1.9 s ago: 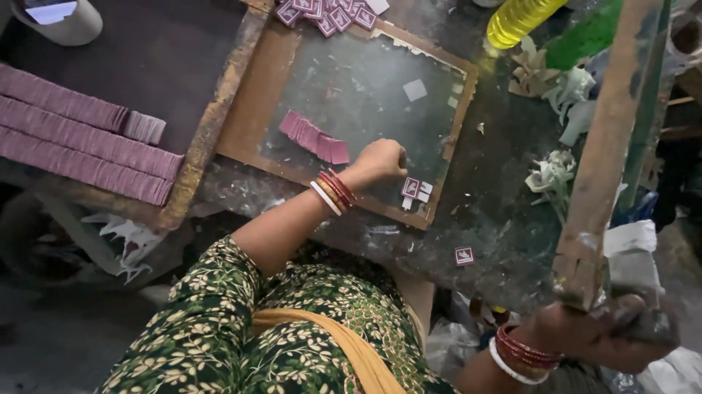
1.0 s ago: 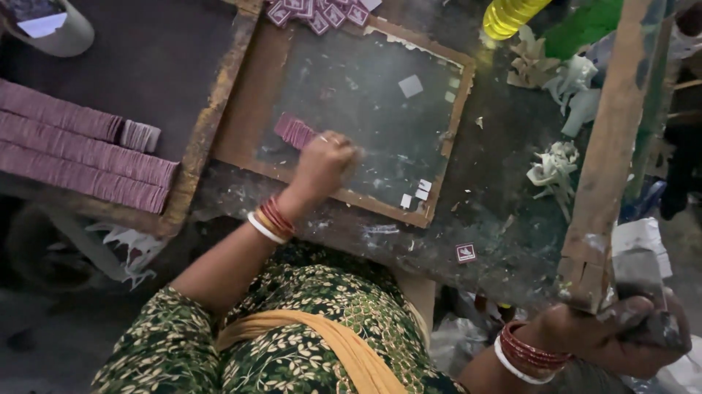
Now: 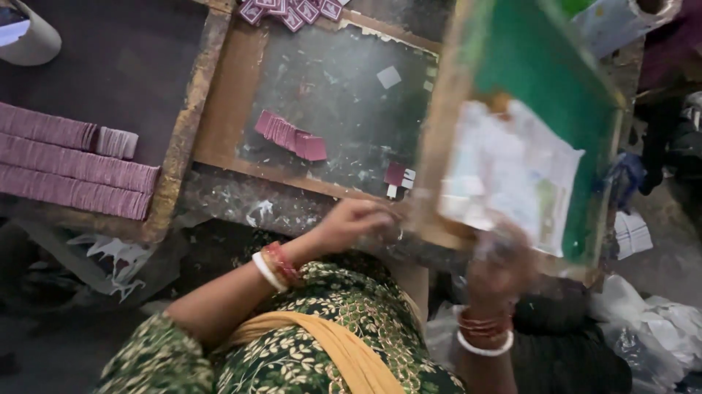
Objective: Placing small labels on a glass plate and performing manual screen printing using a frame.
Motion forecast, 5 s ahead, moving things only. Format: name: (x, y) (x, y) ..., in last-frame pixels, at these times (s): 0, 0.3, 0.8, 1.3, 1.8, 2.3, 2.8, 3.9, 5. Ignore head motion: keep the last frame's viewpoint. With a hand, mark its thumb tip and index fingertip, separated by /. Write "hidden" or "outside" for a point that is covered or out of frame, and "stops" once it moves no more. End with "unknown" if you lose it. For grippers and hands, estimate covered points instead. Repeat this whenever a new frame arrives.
wooden screen printing frame with green mesh: (524, 131) (492, 160) (474, 167) (622, 149) (636, 167) (637, 165) (636, 156) (479, 149) (472, 150)
small ink-stained squeegee: (499, 228) (416, 175) (385, 214) (641, 268) (649, 257) (657, 247) (664, 237) (388, 170) (445, 189)
small square pink label: hidden hidden hidden hidden hidden (365, 182) (390, 179) hidden hidden
left hand: (389, 236)/(394, 230) (348, 235)/(337, 217) (336, 233)/(331, 215) (382, 168)/(379, 167) (331, 127)/(316, 115) (364, 201)/(372, 191) (384, 190)/(392, 186) (347, 232)/(338, 219) (348, 233)/(329, 217)
right hand: (492, 231)/(502, 220) (414, 178)/(413, 165) (383, 234)/(380, 220) (638, 293)/(641, 279) (638, 309)/(658, 304) (628, 305)/(659, 300) (638, 299)/(667, 301) (397, 185)/(388, 175) (445, 194)/(443, 182)

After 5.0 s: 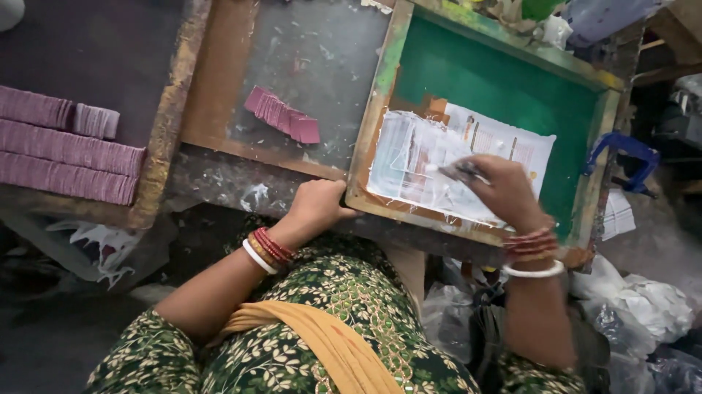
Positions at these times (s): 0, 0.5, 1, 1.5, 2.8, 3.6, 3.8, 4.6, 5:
wooden screen printing frame with green mesh: (488, 129) (492, 127) (570, 119) (640, 126) (597, 117) (494, 133) (500, 139) (637, 128) (635, 128)
small ink-stained squeegee: (458, 171) (396, 167) (552, 243) (669, 236) (599, 228) (392, 178) (403, 206) (668, 238) (664, 234)
small square pink label: hidden hidden (403, 162) (350, 25) hidden hidden hidden hidden hidden
left hand: (356, 215)/(336, 199) (354, 216)/(337, 200) (404, 193)/(409, 188) (346, 75)/(332, 66) (395, 203)/(403, 198) (352, 214)/(338, 199) (365, 227)/(352, 210) (343, 97)/(331, 87) (353, 170)/(359, 167)
right hand: (458, 176)/(456, 164) (395, 188)/(387, 171) (535, 235)/(548, 225) (661, 292)/(684, 282) (615, 260)/(623, 249) (399, 195)/(390, 179) (406, 218)/(402, 201) (664, 290)/(686, 288) (657, 288)/(692, 290)

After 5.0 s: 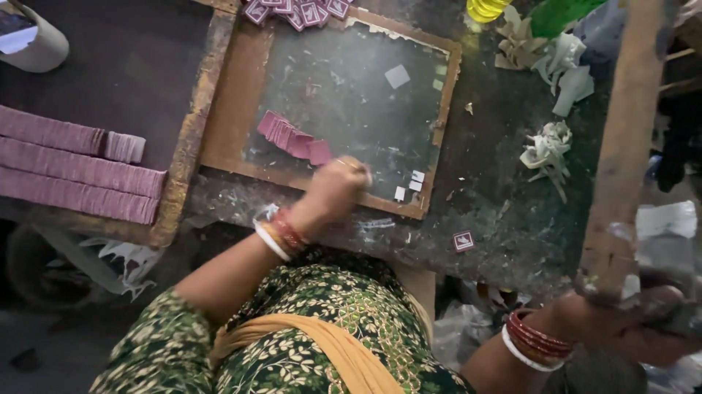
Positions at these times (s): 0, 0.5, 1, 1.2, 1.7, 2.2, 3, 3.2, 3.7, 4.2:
wooden screen printing frame with green mesh: (631, 137) (629, 136) (501, 151) (494, 149) (508, 148) (607, 118) (615, 126) (608, 133) (618, 134) (492, 151)
small ink-stained squeegee: (665, 241) (662, 235) (422, 192) (412, 145) (440, 231) (622, 232) (638, 237) (623, 241) (635, 235) (412, 191)
small square pink label: (364, 176) (407, 174) hidden hidden hidden (401, 176) hidden hidden hidden hidden
small square pink label: hidden (320, 152) (320, 152) (320, 152) (320, 152) (320, 152) (351, 158) (387, 171) (407, 175) hidden
left hand: (359, 181)/(365, 179) (402, 186)/(406, 184) (374, 229)/(350, 213) (358, 227)/(345, 212) (383, 249)/(381, 227) (393, 166)/(389, 160) (356, 147)/(355, 140) (384, 184)/(387, 180) (404, 188)/(411, 185) (365, 234)/(344, 219)
right hand: (660, 295)/(697, 298) (670, 294)/(691, 281) (423, 197)/(422, 184) (413, 153)/(409, 141) (436, 231)/(441, 224) (628, 282)/(647, 271) (647, 283)/(672, 279) (639, 289)/(656, 275) (647, 287)/(663, 273) (411, 195)/(410, 185)

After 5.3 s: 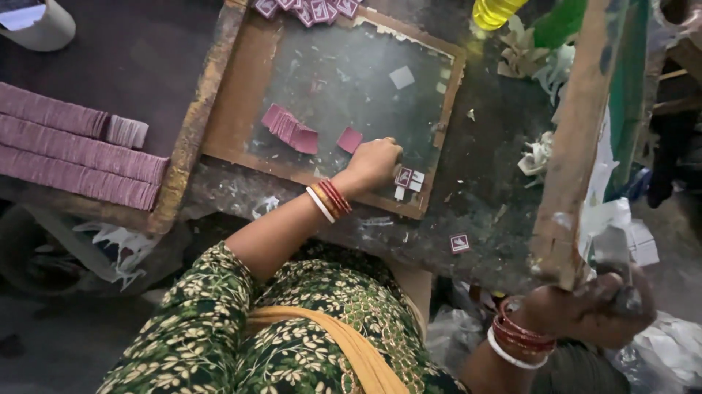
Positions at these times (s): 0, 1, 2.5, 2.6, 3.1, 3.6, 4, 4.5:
wooden screen printing frame with green mesh: (592, 131) (606, 139) (562, 127) (589, 128) (630, 141) (634, 144) (621, 143) (633, 146)
small ink-stained squeegee: (607, 239) (618, 242) (559, 263) (603, 234) (657, 253) (658, 252) (644, 248) (657, 249)
fanned stack of blank pink labels: (290, 129) (290, 129) (290, 129) (290, 129) (292, 139) (314, 132) stops
small square pink label: (350, 139) (406, 177) (402, 178) (402, 178) hidden hidden hidden hidden
small square pink label: hidden hidden hidden hidden hidden (348, 152) (347, 150) (405, 179)
left hand: (398, 166)/(394, 162) (403, 191)/(408, 188) (408, 222)/(420, 211) (395, 173)/(387, 172) (303, 116)/(295, 98) (351, 159)/(347, 145) (349, 153)/(348, 148) (402, 195)/(407, 186)
right hand: (617, 282)/(631, 269) (626, 286)/(644, 277) (558, 257)/(564, 252) (606, 275)/(614, 267) (654, 300)/(679, 304) (657, 295)/(679, 302) (656, 291)/(676, 283) (663, 297)/(684, 293)

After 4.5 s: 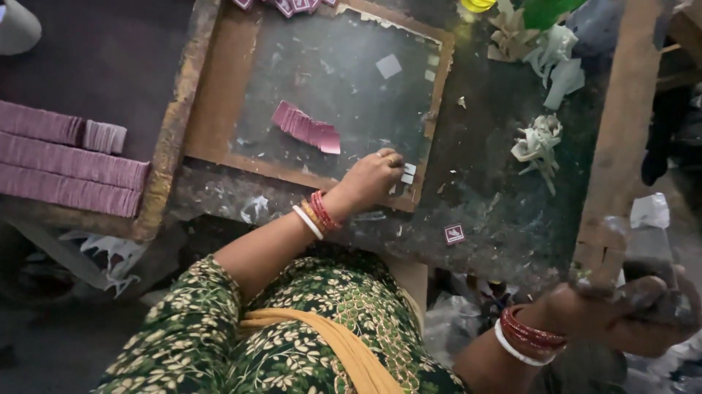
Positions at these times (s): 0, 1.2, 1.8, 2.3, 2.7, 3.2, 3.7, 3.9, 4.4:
wooden screen printing frame with green mesh: (625, 131) (483, 145) (580, 121) (616, 123) (611, 128) (610, 130) (484, 144) (482, 148) (503, 140)
small ink-stained squeegee: (649, 235) (390, 170) (589, 227) (644, 242) (635, 237) (634, 233) (406, 182) (403, 151) (443, 236)
small square pink label: hidden hidden hidden hidden (373, 171) (396, 170) (392, 173) (391, 175) (387, 179)
left hand: (394, 188)/(398, 178) (346, 225)/(335, 211) (389, 159)/(384, 159) (341, 165)/(336, 149) (368, 183)/(378, 177) (391, 183)/(399, 182) (358, 229)/(337, 212) (353, 225)/(339, 213) (379, 251)/(359, 233)
right hand: (655, 284)/(677, 279) (391, 188)/(384, 175) (600, 266)/(611, 257) (645, 291)/(676, 293) (643, 283)/(663, 279) (645, 279)/(663, 274) (406, 183)/(406, 173) (397, 157)/(392, 146) (432, 231)/(438, 221)

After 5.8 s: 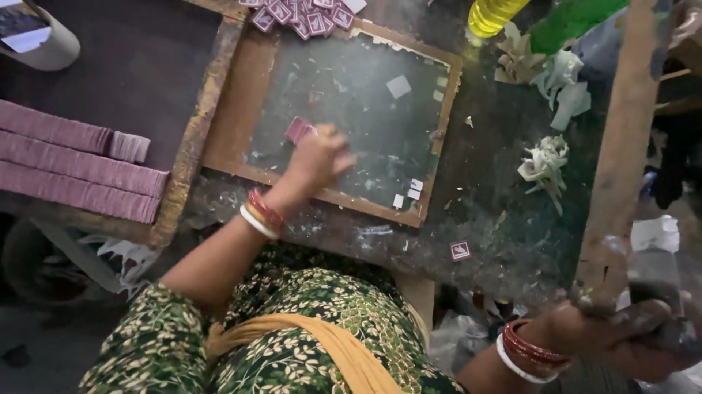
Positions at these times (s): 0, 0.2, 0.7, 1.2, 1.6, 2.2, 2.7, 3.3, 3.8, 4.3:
wooden screen printing frame with green mesh: (631, 148) (630, 148) (623, 141) (550, 137) (493, 154) (489, 157) (510, 149) (578, 129) (596, 132) (589, 131)
small ink-stained squeegee: (655, 257) (656, 255) (643, 249) (518, 250) (437, 152) (409, 162) (455, 244) (594, 234) (609, 238) (601, 235)
small square pink label: hidden (344, 147) (405, 180) (399, 179) (399, 179) (399, 179) (399, 179) (385, 99) hidden hidden
small square pink label: hidden hidden hidden hidden hidden hidden hidden hidden (365, 166) (404, 177)
left hand: (352, 157)/(344, 147) (350, 156)/(346, 153) (401, 196)/(408, 189) (397, 240)/(402, 236) (364, 230)/(348, 218) (359, 233)/(344, 219) (387, 250)/(379, 234) (356, 93)/(356, 98) (367, 163)/(363, 162) (398, 194)/(404, 186)
right hand: (657, 308)/(685, 301) (670, 311)/(688, 317) (650, 297)/(666, 291) (522, 249)/(515, 241) (438, 155)/(434, 142) (405, 168)/(403, 158) (449, 233)/(458, 224) (608, 274)/(619, 268) (623, 276)/(636, 272) (611, 274)/(629, 265)

